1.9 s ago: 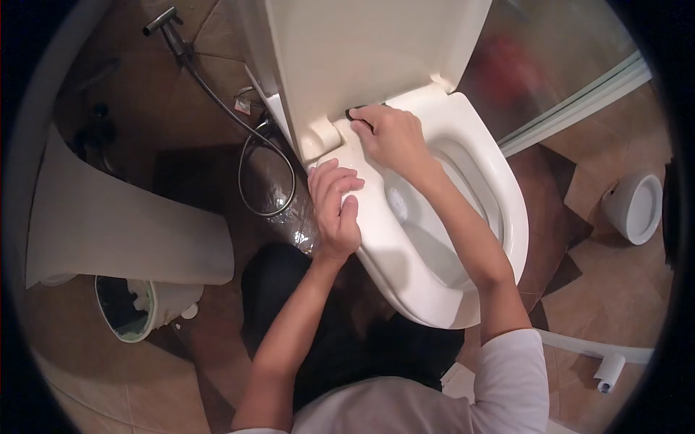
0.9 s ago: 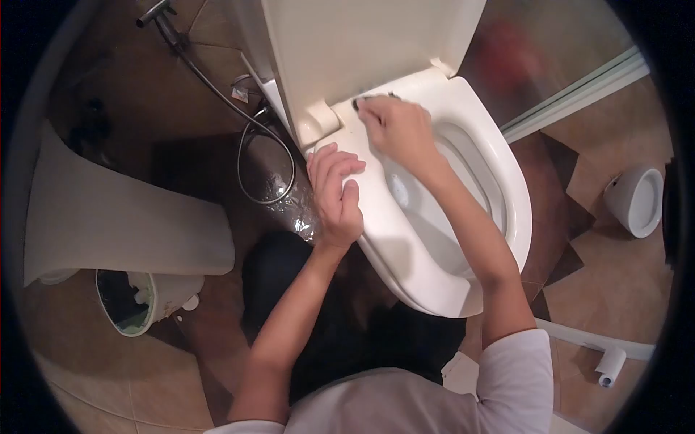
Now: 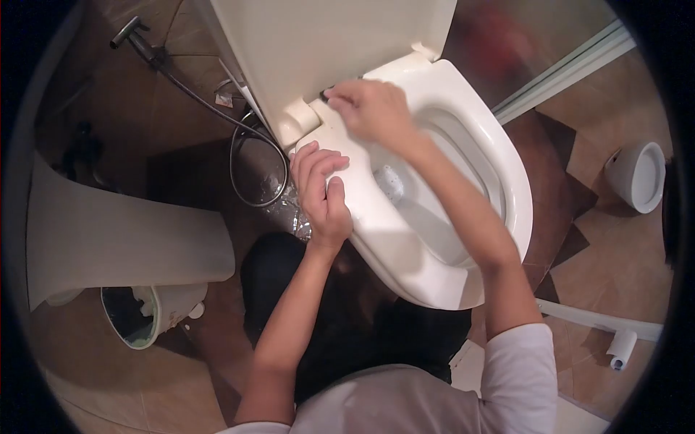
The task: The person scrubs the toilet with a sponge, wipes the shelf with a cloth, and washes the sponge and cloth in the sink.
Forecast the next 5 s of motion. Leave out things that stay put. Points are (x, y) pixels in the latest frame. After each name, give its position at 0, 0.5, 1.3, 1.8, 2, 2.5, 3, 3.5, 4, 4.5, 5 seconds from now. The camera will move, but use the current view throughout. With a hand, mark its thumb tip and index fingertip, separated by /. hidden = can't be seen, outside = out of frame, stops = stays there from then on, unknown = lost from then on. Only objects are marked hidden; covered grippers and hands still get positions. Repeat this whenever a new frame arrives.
black scouring sponge: (328, 92) (352, 76) (391, 59) (383, 96) (421, 87) (369, 151) (417, 124) (439, 118) (492, 179) (471, 118) (473, 124)
right hand: (335, 99)/(334, 98) (356, 83)/(356, 80) (389, 68)/(389, 66) (383, 105)/(384, 102) (423, 93)/(422, 91) (370, 154)/(375, 159) (422, 149)/(419, 139) (430, 135)/(430, 130) (478, 190)/(479, 188) (466, 129)/(467, 123) (475, 131)/(480, 127)

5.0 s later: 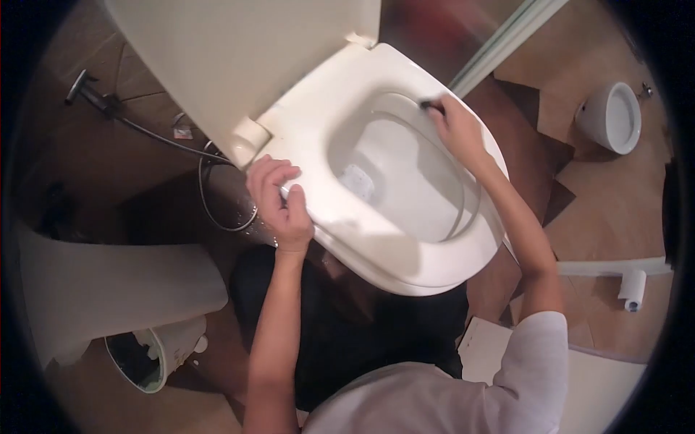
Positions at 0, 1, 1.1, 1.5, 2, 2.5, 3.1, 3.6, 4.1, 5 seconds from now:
black scouring sponge: (429, 105) (296, 71) (273, 94) (336, 55) (247, 40) outside (365, 37) (371, 31) (360, 37) (340, 47)
right hand: (432, 112)/(436, 107) (298, 76)/(306, 82) (268, 109)/(273, 104) (333, 56)/(340, 56) (248, 42)/(261, 42) outside (361, 47)/(368, 42) (367, 35)/(375, 36) (361, 44)/(371, 43) (343, 54)/(348, 54)

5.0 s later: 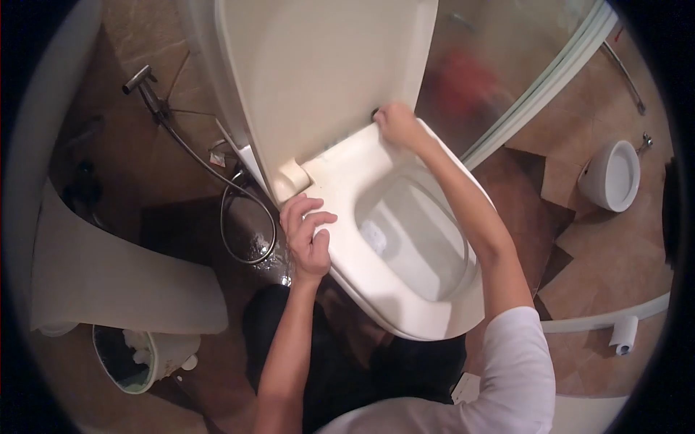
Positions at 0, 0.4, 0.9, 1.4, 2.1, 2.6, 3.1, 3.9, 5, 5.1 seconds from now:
black scouring sponge: (376, 114) (328, 143) (339, 109) (320, 102) (319, 107) (367, 40) outside (260, 31) (304, 149) (311, 141)
right hand: (378, 121)/(381, 121) (335, 140)/(338, 142) (339, 105)/(348, 109) (311, 127)/(316, 124) (319, 125)/(322, 125) (369, 36)/(367, 42) outside (268, 33)/(279, 34) (306, 147)/(311, 143) (310, 149)/(318, 144)

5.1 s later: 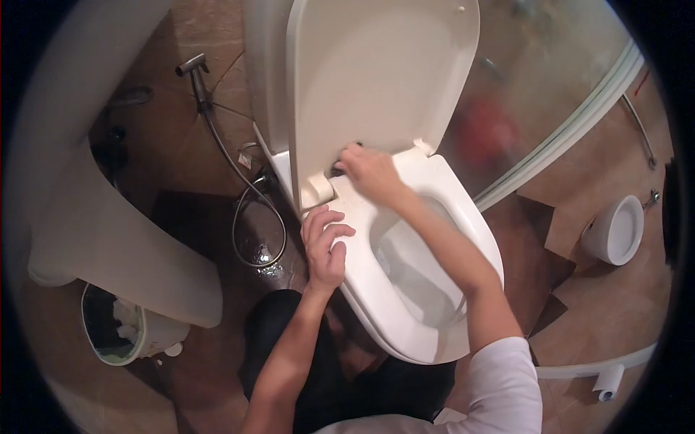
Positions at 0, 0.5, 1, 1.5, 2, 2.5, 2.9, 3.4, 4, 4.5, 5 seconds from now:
black scouring sponge: (343, 159) (386, 146) (397, 143) (411, 140) (407, 147) (361, 131) (393, 103) (368, 118) (388, 146) (366, 153) (351, 162)
right hand: (341, 166)/(348, 164) (383, 155)/(381, 155) (395, 146)/(394, 149) (405, 151)/(414, 144) (403, 158)/(412, 144) (357, 142)/(365, 141) (382, 119)/(376, 114) (375, 129)/(368, 124) (391, 147)/(395, 148) (371, 157)/(372, 161) (355, 163)/(357, 160)

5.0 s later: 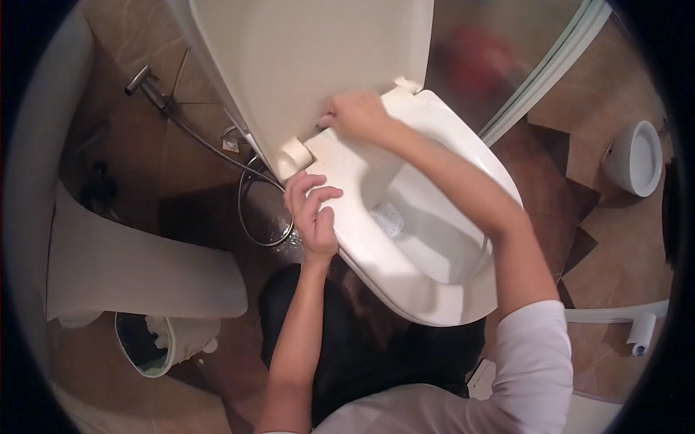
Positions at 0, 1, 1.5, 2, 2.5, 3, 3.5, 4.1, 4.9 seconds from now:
black scouring sponge: (324, 119) (310, 139) (342, 120) (332, 119) (334, 119) (325, 131) (331, 136) (371, 100) (331, 135)
right hand: (327, 119)/(331, 116) (320, 140)/(316, 139) (339, 131)/(340, 127) (337, 135)/(342, 132) (335, 127)/(338, 124) (323, 139)/(329, 136) (326, 147)/(333, 146) (372, 105)/(373, 103) (328, 144)/(332, 142)

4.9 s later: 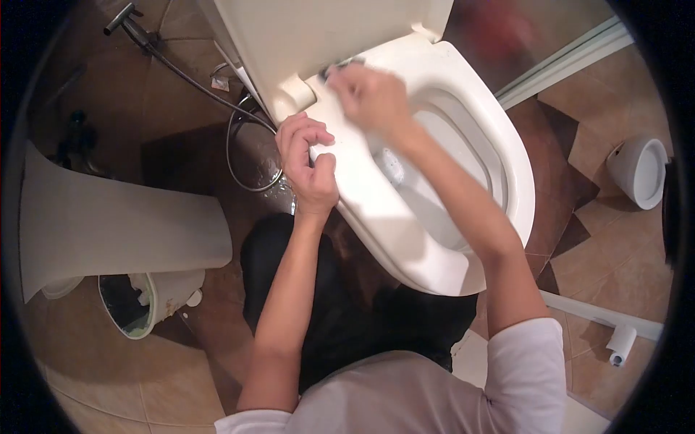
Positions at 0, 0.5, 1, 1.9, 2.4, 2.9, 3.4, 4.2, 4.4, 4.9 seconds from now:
black scouring sponge: (335, 69) (333, 65) (321, 66) (336, 57) (428, 35) (395, 40) (328, 59) (318, 45) (355, 23) (346, 13)
right hand: (330, 79)/(335, 78) (335, 82)/(338, 79) (327, 72)/(334, 75) (337, 58)/(341, 59) (428, 39)/(429, 39) (393, 47)/(393, 47) (328, 66)/(330, 67) (319, 48)/(329, 45) (355, 26)/(363, 25) (345, 15)/(347, 17)

